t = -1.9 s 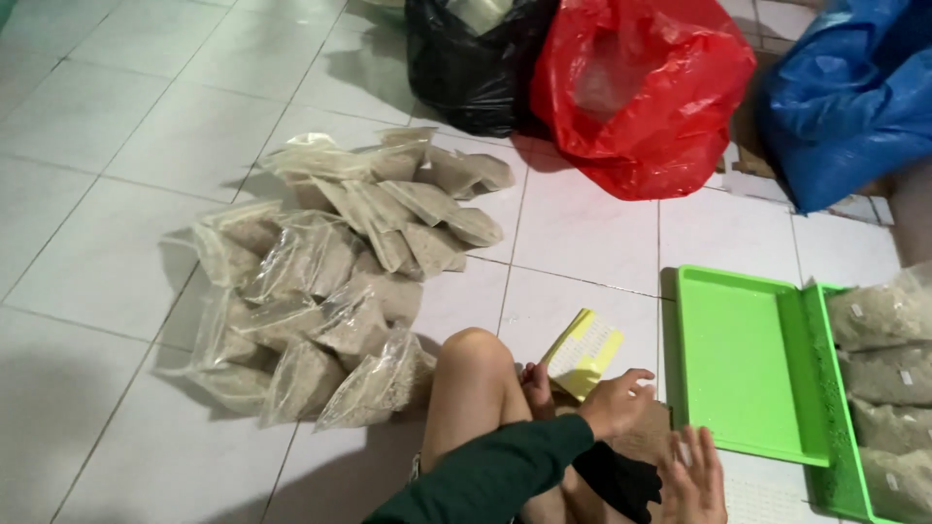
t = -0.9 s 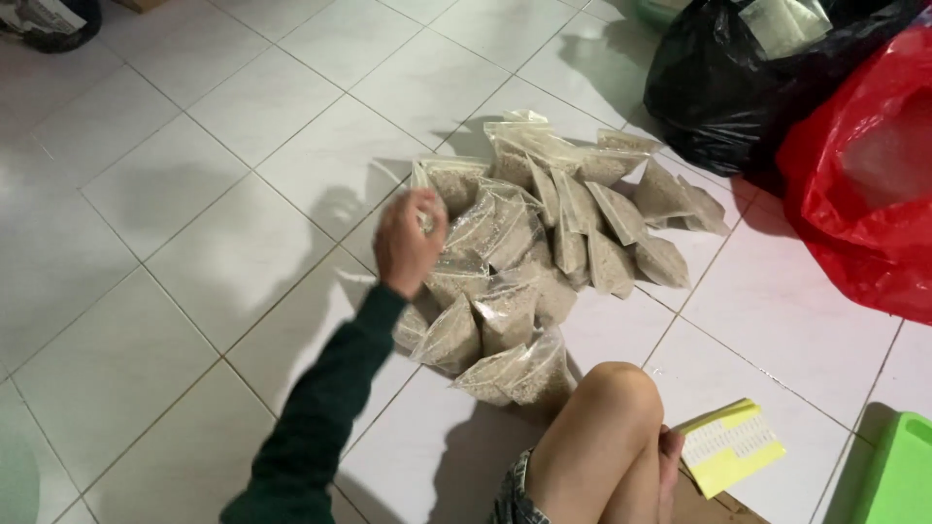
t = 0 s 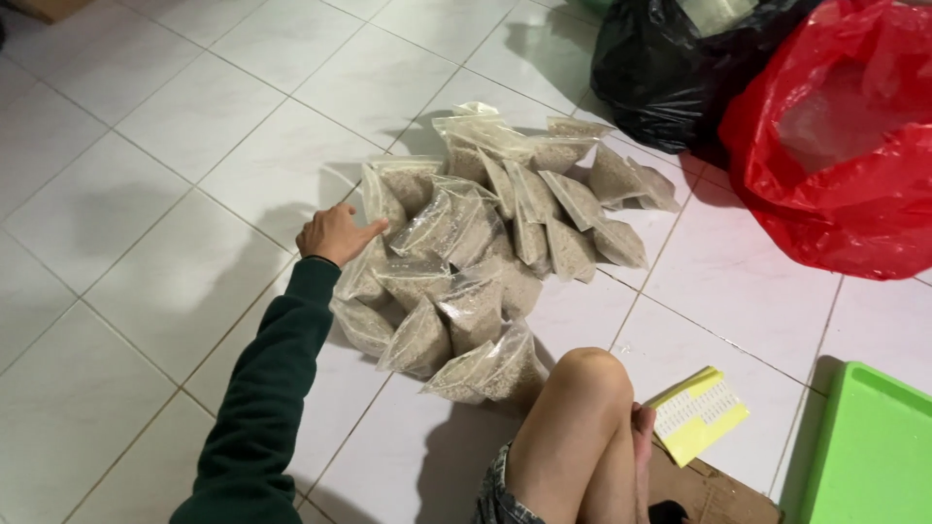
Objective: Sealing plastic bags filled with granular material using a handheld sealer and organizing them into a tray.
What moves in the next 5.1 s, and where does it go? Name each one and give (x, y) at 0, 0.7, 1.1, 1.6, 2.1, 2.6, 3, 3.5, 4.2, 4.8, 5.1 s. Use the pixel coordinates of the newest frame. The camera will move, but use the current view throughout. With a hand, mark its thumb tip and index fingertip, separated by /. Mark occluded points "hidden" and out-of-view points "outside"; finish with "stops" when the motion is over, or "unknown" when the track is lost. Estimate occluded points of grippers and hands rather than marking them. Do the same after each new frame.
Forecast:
clear zip bag of beige granules: (380, 201) (378, 203) (380, 201) (368, 185) (534, 176) (735, 466) (767, 503) (775, 504) (748, 506) (737, 501) (735, 502)
left hand: (386, 224)/(349, 214) (366, 200)/(364, 212) (365, 191)/(364, 210) (336, 142)/(341, 162) (560, 168)/(549, 181) (773, 465)/(758, 463) (825, 502)/(788, 500) (815, 477)/(815, 474) (789, 488)/(780, 474) (791, 497)/(782, 485) (799, 504)/(787, 492)
right hand: (620, 416)/(619, 401) (641, 414)/(615, 412) (615, 415)/(617, 405) (631, 416)/(625, 400) outside/(684, 512) outside outside outside outside (808, 516)/(804, 518) (806, 512)/(800, 512)

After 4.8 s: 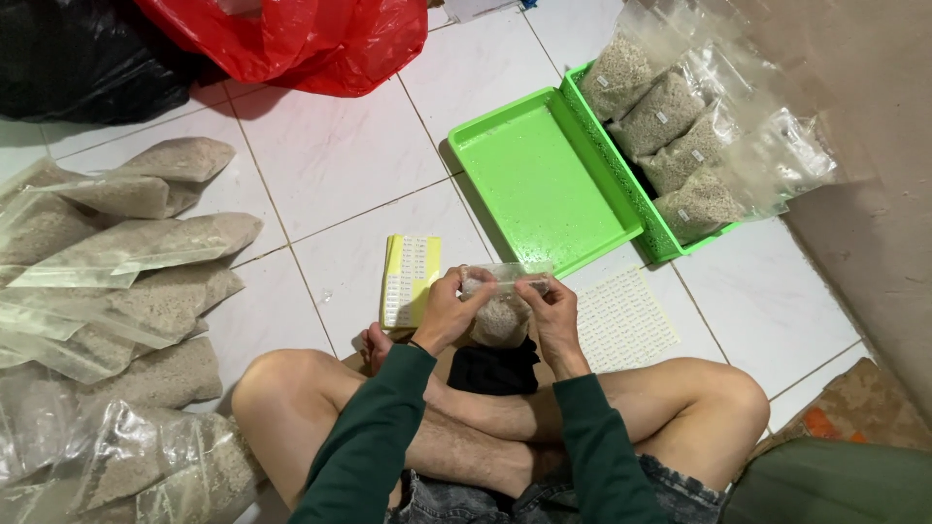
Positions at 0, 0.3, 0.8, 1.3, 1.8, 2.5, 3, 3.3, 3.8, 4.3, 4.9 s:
right hand: (515, 284)/(518, 286) (508, 287)/(509, 289) (501, 292)/(507, 289) (503, 291)/(505, 289) (501, 291)/(507, 287) (497, 292)/(504, 288) (508, 293)/(510, 290) (509, 292)/(513, 287) (515, 286)/(515, 284) (522, 284)/(523, 287) (531, 278)/(527, 279)

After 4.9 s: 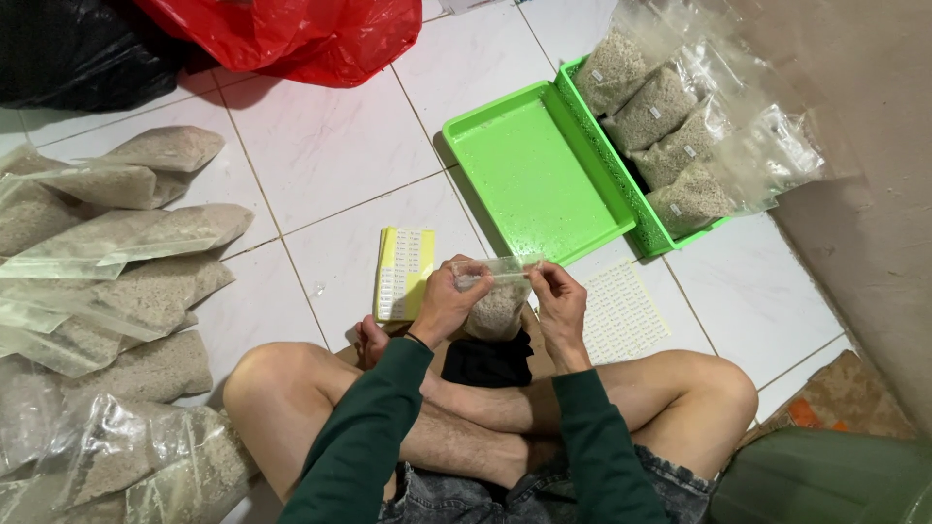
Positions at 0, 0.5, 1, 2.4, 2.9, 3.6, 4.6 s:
left hand: (493, 283)/(488, 280) (497, 280)/(489, 275) (491, 282)/(484, 279) (490, 277)/(488, 276) (479, 273)/(474, 272) (471, 271)/(469, 272) (473, 268)/(471, 276)

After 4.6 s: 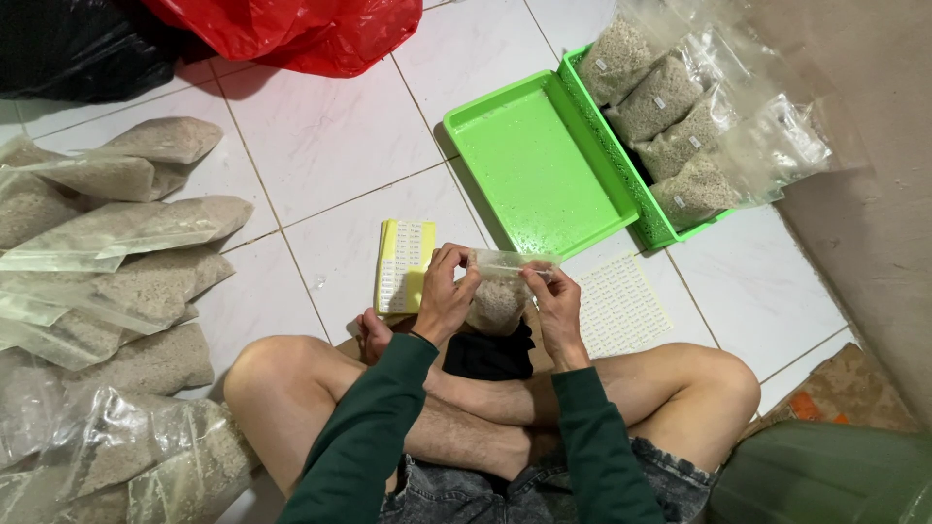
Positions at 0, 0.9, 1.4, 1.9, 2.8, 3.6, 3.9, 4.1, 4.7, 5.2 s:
clear zip bag of beige granules: (498, 295) (501, 298) (501, 298) (501, 299) (511, 285) (507, 250) (495, 289) (492, 291) (492, 283) (470, 245)
black cloth: (488, 354) (488, 354) (488, 354) (488, 354) (488, 354) (471, 282) (481, 256) (523, 244) (543, 268) (474, 283)
left hand: (475, 264)/(473, 272) (488, 274)/(483, 273) (487, 273)/(486, 273) (493, 276)/(489, 273) (517, 321)/(500, 273) (497, 288)/(490, 233) (492, 311)/(500, 272) (513, 315)/(512, 268) (514, 285)/(484, 226) (427, 243)/(469, 242)
right hand: (524, 270)/(522, 267) (525, 274)/(522, 273) (528, 273)/(522, 272) (526, 273)/(523, 272) (505, 339)/(521, 332) (461, 301)/(449, 264) (470, 265)/(464, 239) (517, 246)/(517, 225) (561, 244)/(572, 237) (449, 306)/(441, 277)

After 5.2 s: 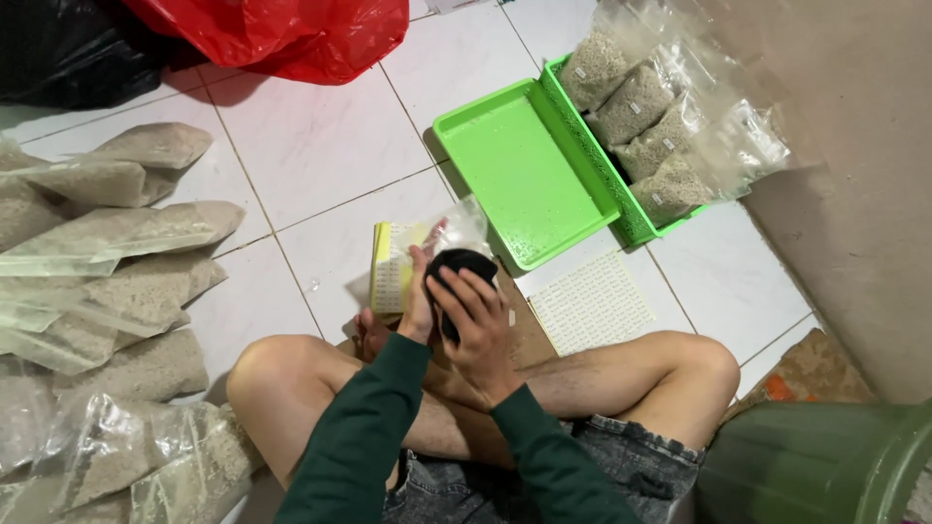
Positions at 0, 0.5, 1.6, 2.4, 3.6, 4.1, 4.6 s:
clear zip bag of beige granules: (454, 247) (446, 266) (461, 272) (467, 268) (485, 293) (480, 335) (487, 303)
black cloth: (460, 284) (502, 314) (512, 320) (519, 316) (531, 284) (486, 273) (526, 259)
left hand: (412, 247)/(453, 245) (367, 234)/(405, 201) (382, 248)/(421, 212) (403, 250)/(441, 209) (448, 258)/(464, 256) (484, 292)/(497, 303) (478, 268)/(491, 243)
right hand: (436, 307)/(427, 279) (495, 342)/(494, 325) (539, 295)/(528, 285) (515, 321)/(537, 298) (510, 275)/(533, 250) (466, 281)/(458, 258) (520, 264)/(522, 244)

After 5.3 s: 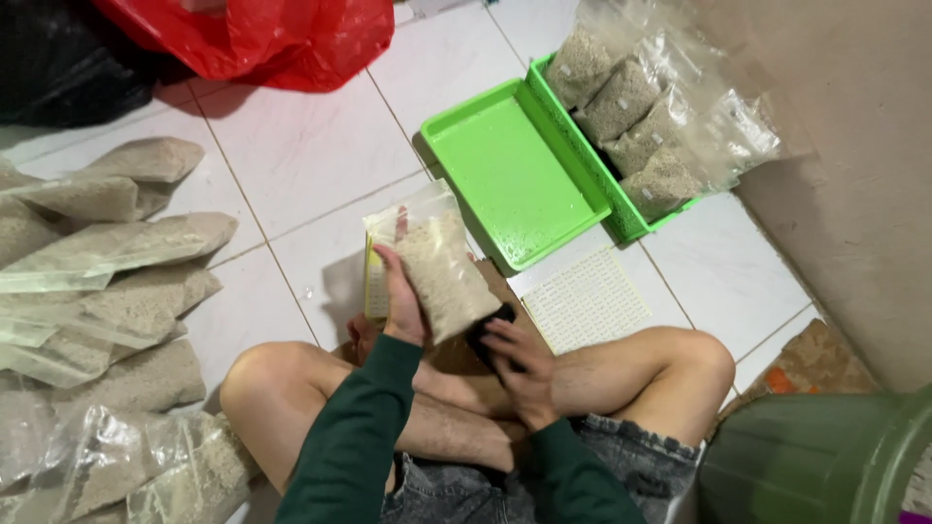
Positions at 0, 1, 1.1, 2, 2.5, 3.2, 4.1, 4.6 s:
clear zip bag of beige granules: (438, 266) (479, 300) (475, 296) (521, 290) (514, 285) (518, 294) (517, 267) (512, 271)
black cloth: (492, 335) (517, 324) (512, 320) (474, 276) (479, 286) (485, 285) (453, 354) (445, 357)
left hand: (375, 251)/(404, 224) (421, 259)/(467, 253) (412, 260)/(451, 254) (477, 275)/(495, 251) (483, 288)/(478, 270) (476, 267)/(491, 250) (461, 332)/(447, 317) (459, 324)/(453, 322)
right hand: (490, 349)/(485, 338) (512, 280)/(503, 263) (518, 273)/(508, 253) (545, 323)/(522, 292) (486, 310)/(517, 250) (489, 319)/(546, 262) (487, 282)/(555, 255) (486, 276)/(558, 252)

